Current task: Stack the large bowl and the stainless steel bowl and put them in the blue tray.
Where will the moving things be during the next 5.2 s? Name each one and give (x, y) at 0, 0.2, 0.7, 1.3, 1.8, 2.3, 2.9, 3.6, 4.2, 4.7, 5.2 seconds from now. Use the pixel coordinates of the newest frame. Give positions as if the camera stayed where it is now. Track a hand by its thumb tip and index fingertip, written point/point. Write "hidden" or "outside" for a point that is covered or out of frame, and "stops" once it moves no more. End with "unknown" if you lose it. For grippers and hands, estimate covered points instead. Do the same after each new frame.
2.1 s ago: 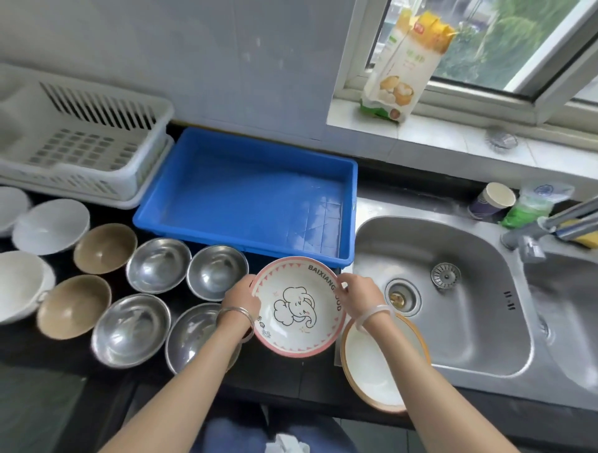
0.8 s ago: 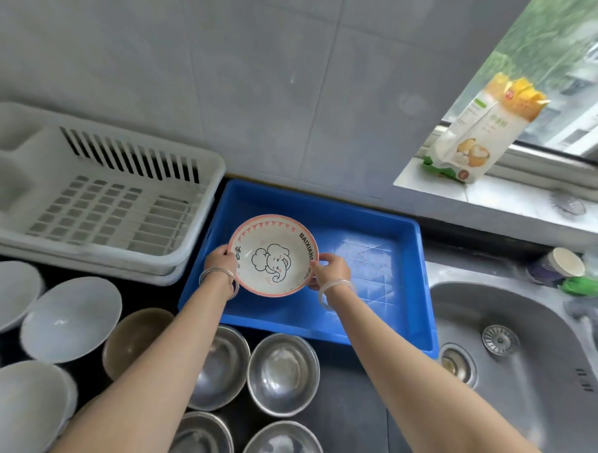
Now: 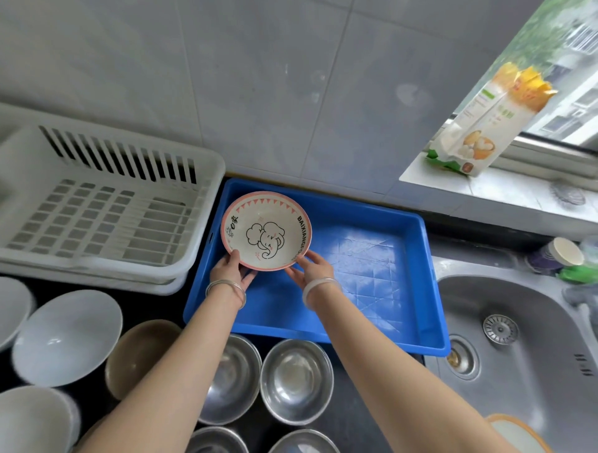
pink-rimmed elephant bowl: (266, 232) (266, 231) (272, 265) stops
orange-rimmed large bowl: (519, 436) (519, 436) (519, 436) outside outside (411, 356) (284, 230) (268, 225) stops
stainless steel bowl: (297, 381) (297, 381) (297, 381) (297, 381) (297, 381) (297, 381) (297, 381) (297, 381) (297, 381) (297, 381) (309, 385)
stainless steel bowl: (305, 444) (305, 444) (305, 444) (305, 444) (305, 444) (305, 444) (305, 444) (305, 444) (305, 444) (305, 444) outside
left hand: (239, 251)/(241, 247) (239, 252)/(241, 247) (286, 285)/(272, 269) (478, 451)/(463, 412) (467, 443)/(467, 418) (366, 339)/(365, 335) (252, 245)/(251, 227) (245, 239)/(236, 221) (248, 265)/(236, 244) (276, 429)/(272, 412) (261, 448)/(276, 421)
right hand: (293, 255)/(298, 250) (293, 255)/(298, 250) (335, 275)/(326, 270) outside/(531, 428) outside/(554, 444) (457, 366)/(451, 346) (322, 229)/(316, 225) (306, 223)/(302, 218) (327, 238)/(322, 230) (335, 372)/(331, 369) (338, 388)/(332, 391)

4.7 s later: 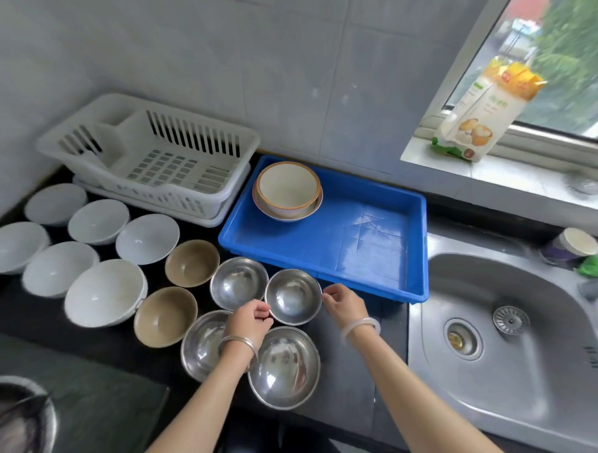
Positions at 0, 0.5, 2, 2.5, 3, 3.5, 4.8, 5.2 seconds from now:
stainless steel bowl: (293, 296) (300, 297) (311, 332) (340, 258) (347, 231) (347, 225) (349, 201) (349, 201)
stainless steel bowl: (284, 367) (285, 367) (310, 367) (337, 290) (343, 256) (344, 248) (350, 220) (350, 220)
left hand: (270, 321)/(270, 310) (259, 335)/(273, 324) (282, 325)/(281, 315) (313, 246)/(314, 243) (323, 227)/(327, 221) (324, 224)/(324, 225) (320, 225)/(316, 220) (231, 307)/(228, 290)
right hand: (322, 295)/(321, 295) (324, 308)/(318, 307) (338, 328)/(336, 325) (370, 260)/(366, 260) (371, 236)/(362, 236) (370, 232)/(366, 233) (359, 219)/(354, 222) (281, 280)/(280, 278)

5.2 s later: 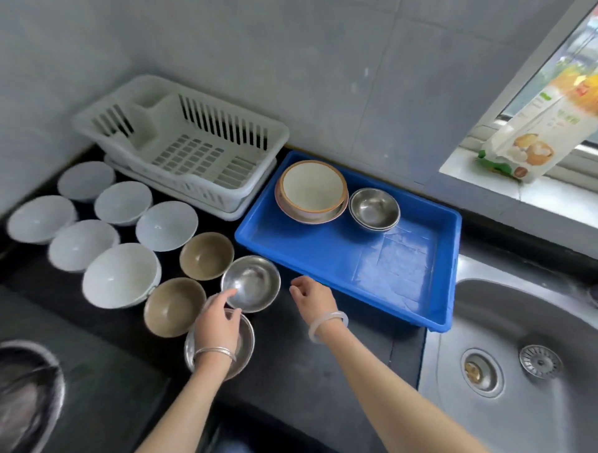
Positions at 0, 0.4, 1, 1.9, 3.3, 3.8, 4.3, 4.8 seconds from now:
stainless steel bowl: (250, 283) (252, 285) (246, 327) (264, 300) (377, 203) stops
stainless steel bowl: (234, 347) (208, 352) (234, 373) (263, 337) (375, 223) stops
left hand: (237, 309)/(237, 291) (185, 358)/(181, 343) (208, 341)/(214, 337) (233, 306)/(234, 295) (357, 210)/(358, 200) (355, 223)/(348, 209) (227, 285)/(226, 270) (165, 330)/(152, 316)
right hand: (291, 287)/(291, 284) (276, 296)/(272, 291) (276, 316)/(272, 318) (292, 296)/(289, 291) (401, 214)/(394, 213) (402, 220)/(399, 219) (280, 268)/(272, 271) (224, 265)/(228, 264)

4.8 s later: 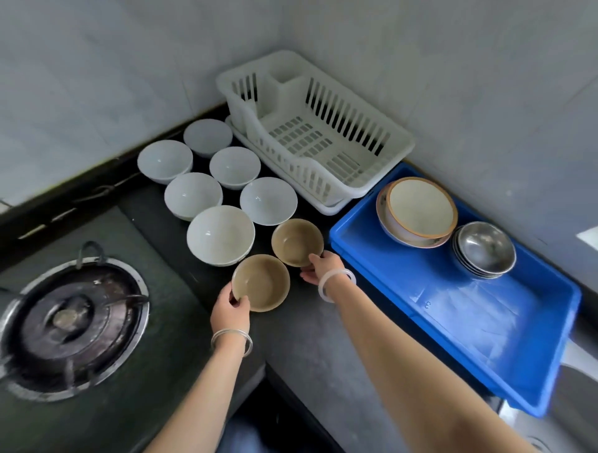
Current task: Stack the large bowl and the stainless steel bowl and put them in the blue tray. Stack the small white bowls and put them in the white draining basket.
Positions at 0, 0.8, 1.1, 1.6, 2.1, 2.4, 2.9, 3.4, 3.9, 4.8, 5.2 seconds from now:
tan bowl: (297, 242) (278, 283) (276, 285) (323, 269) (489, 295) (507, 313) (517, 304) (528, 288) stops
tan bowl: (261, 282) (277, 311) (277, 312) (318, 298) hidden hidden hidden hidden hidden hidden hidden
left hand: (245, 299)/(236, 281) (253, 290)/(252, 284) (252, 296)/(255, 284) (296, 273)/(302, 261) (459, 286)/(459, 282) (478, 306)/(479, 302) (495, 305)/(491, 296) (506, 295)/(513, 294) (502, 293)/(492, 283) (229, 255)/(222, 230) (213, 255)/(185, 232)
right hand: (310, 256)/(310, 255) (299, 287)/(298, 274) (300, 288)/(306, 274) (345, 277)/(346, 264) (507, 315)/(500, 307) (518, 340)/(517, 328) (512, 327)/(512, 318) (524, 310)/(525, 304) (535, 312)/(527, 310) (292, 222)/(300, 215) (289, 218)/(295, 208)

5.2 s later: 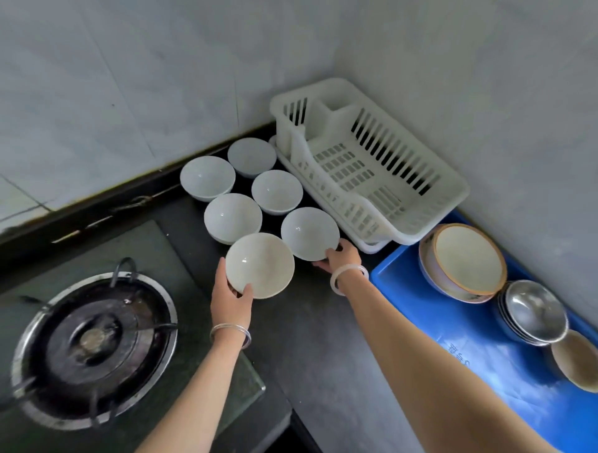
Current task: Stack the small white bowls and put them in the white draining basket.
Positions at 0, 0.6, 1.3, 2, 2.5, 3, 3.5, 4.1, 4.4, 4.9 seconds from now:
cream-white bowl: (260, 265) (250, 279) (232, 265) (276, 287) (349, 181) (352, 172) (348, 165) (350, 162) stops
small white bowl: (309, 234) (278, 247) (265, 264) (275, 254) (352, 149) (355, 149) (350, 143) stops
left hand: (249, 286)/(223, 258) (227, 274)/(228, 265) (235, 275)/(234, 262) (244, 256)/(244, 245) (324, 144)/(323, 138) (332, 149)/(336, 148) (332, 143)/(334, 138) (334, 135)/(331, 139) (327, 135)/(328, 131) (233, 219)/(219, 196)
right hand: (327, 252)/(334, 240) (308, 253)/(304, 239) (296, 263)/(291, 253) (303, 261)/(296, 246) (382, 158)/(376, 151) (376, 159)/(373, 157) (372, 151)/(369, 152) (379, 143)/(378, 147) (371, 134)/(364, 138) (296, 199)/(306, 198)

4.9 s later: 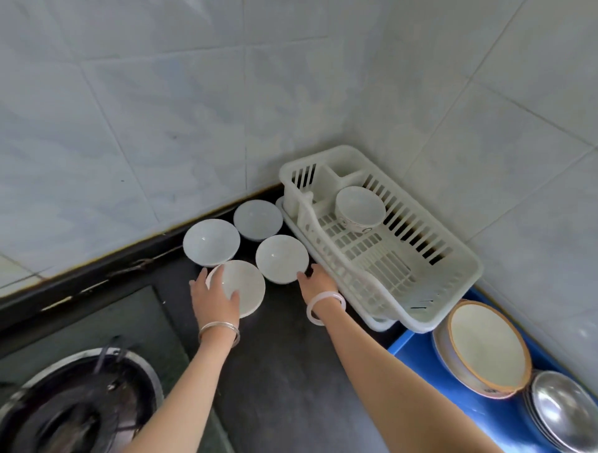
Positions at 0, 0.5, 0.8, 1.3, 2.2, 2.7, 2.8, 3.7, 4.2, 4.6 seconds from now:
small white bowl: (241, 285) (234, 290) (232, 293) (236, 316) (298, 275) (403, 266) (406, 270) stops
small white bowl: (282, 259) (284, 259) (265, 256) (233, 286) (298, 241) (411, 238) (413, 244) (414, 251) stops
left hand: (233, 292)/(220, 266) (216, 302)/(205, 286) (204, 296)/(211, 286) (209, 296)/(209, 287) (269, 242)/(272, 232) (379, 235)/(385, 231) (381, 242)/(387, 238) (387, 253)/(389, 244) (374, 232)/(377, 227) (251, 237)/(246, 220)
right hand: (301, 270)/(311, 266) (301, 275)/(304, 264) (290, 266)/(288, 253) (265, 282)/(262, 284) (325, 233)/(323, 231) (433, 222)/(427, 240) (432, 228)/(425, 242) (426, 242)/(430, 252) (423, 239)/(413, 242) (300, 241)/(298, 244)

